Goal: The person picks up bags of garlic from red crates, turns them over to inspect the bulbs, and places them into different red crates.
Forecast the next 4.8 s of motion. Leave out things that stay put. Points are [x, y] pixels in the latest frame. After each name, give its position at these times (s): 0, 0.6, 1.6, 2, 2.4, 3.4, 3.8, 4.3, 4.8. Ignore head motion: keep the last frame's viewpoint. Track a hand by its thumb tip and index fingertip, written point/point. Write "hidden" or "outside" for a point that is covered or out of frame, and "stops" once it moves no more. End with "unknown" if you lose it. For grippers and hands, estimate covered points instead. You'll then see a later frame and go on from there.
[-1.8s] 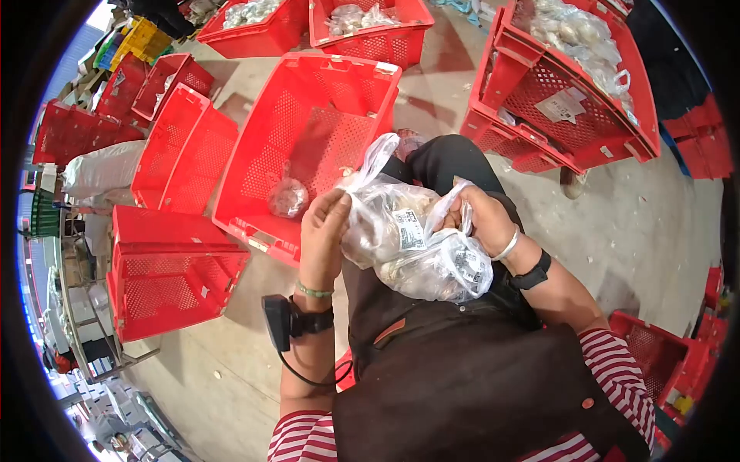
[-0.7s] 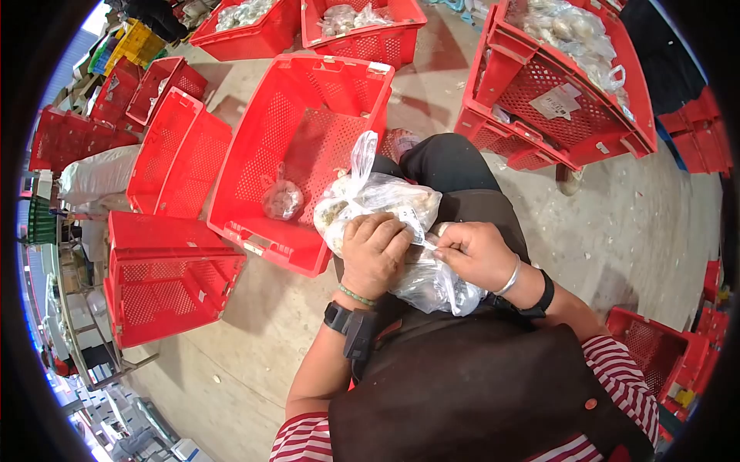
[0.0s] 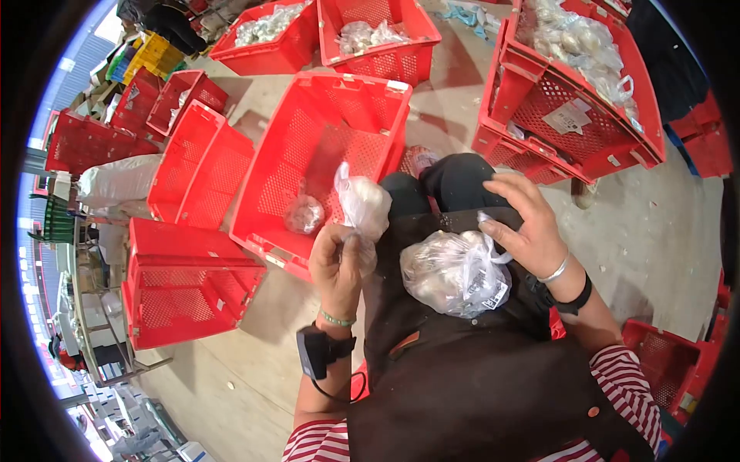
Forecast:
plastic bag of garlic: [364, 210] [434, 300] [430, 330] [416, 328] [427, 310] [452, 237] [465, 237] [462, 224] [622, 6]
plastic bag of garlic: [454, 273] [454, 273] [454, 273] [454, 273] [454, 273] [454, 273] [454, 273] [454, 273] [469, 249]
left hand: [355, 238]/[355, 240] [380, 295]/[383, 286] [403, 332]/[381, 247] [415, 340]/[379, 271] [384, 299]/[385, 238] [414, 277]/[386, 204] [445, 257]/[403, 185] [436, 242]/[413, 187] [455, 284]/[444, 252]
right hand: [483, 233]/[489, 195] [442, 315]/[428, 266] [413, 250]/[388, 260] [457, 311]/[409, 246] [452, 312]/[436, 226] [504, 192]/[478, 162] [500, 203]/[467, 189] [501, 233]/[475, 192] [622, 30]/[621, 13]

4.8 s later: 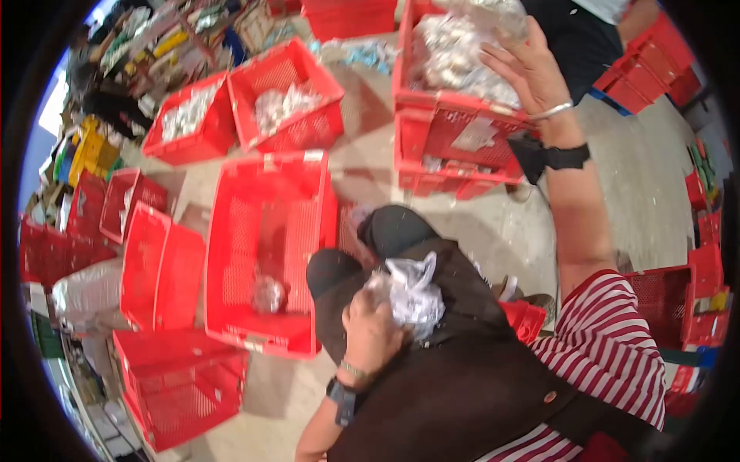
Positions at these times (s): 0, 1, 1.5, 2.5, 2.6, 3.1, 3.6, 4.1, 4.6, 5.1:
plastic bag of garlic: [407, 298] [378, 321] [388, 316] [410, 223] [473, 117] [508, 58] [498, 71] stops
plastic bag of garlic: [268, 293] [268, 293] [268, 293] [268, 293] [268, 293] [263, 293] [271, 283] [260, 282] [355, 333] [374, 316]
left hand: [405, 330]/[386, 308] [313, 346]/[342, 303] [339, 341]/[357, 294] [318, 275]/[318, 258] [289, 269]/[289, 266] [270, 289]/[265, 280] [268, 285]/[266, 277] [209, 323]/[225, 284] [304, 358]/[311, 311] [325, 324]/[349, 297]
right hand: [493, 46]/[494, 22] [405, 335]/[383, 282] [407, 296]/[385, 276] [456, 194]/[439, 182] [502, 127]/[483, 121] [517, 22]/[521, 33] [513, 62]/[517, 56] [316, 238]/[290, 231] [373, 328]/[351, 301] [394, 288]/[377, 273]

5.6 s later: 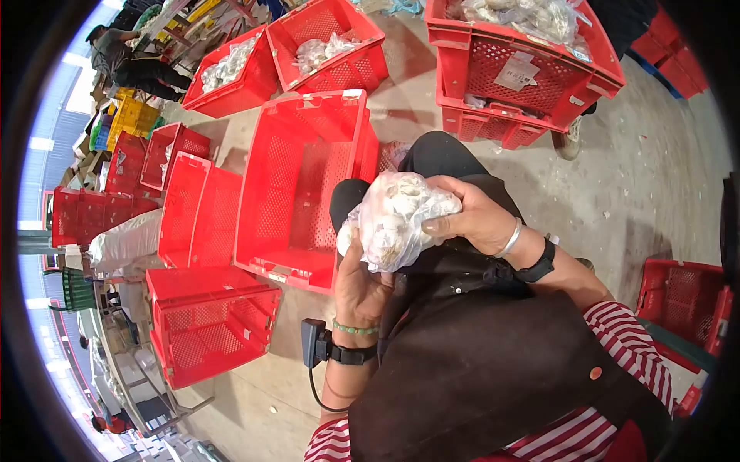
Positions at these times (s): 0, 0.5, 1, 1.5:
plastic bag of garlic: [399, 219] [417, 213] [489, 60] hidden
left hand: [349, 234]/[371, 217] [369, 233]/[376, 187] [363, 180]/[382, 148] [316, 215]/[315, 217]
right hand: [432, 209]/[415, 190] [449, 192]/[430, 216] [533, 50]/[501, 55] [466, 122]/[463, 92]

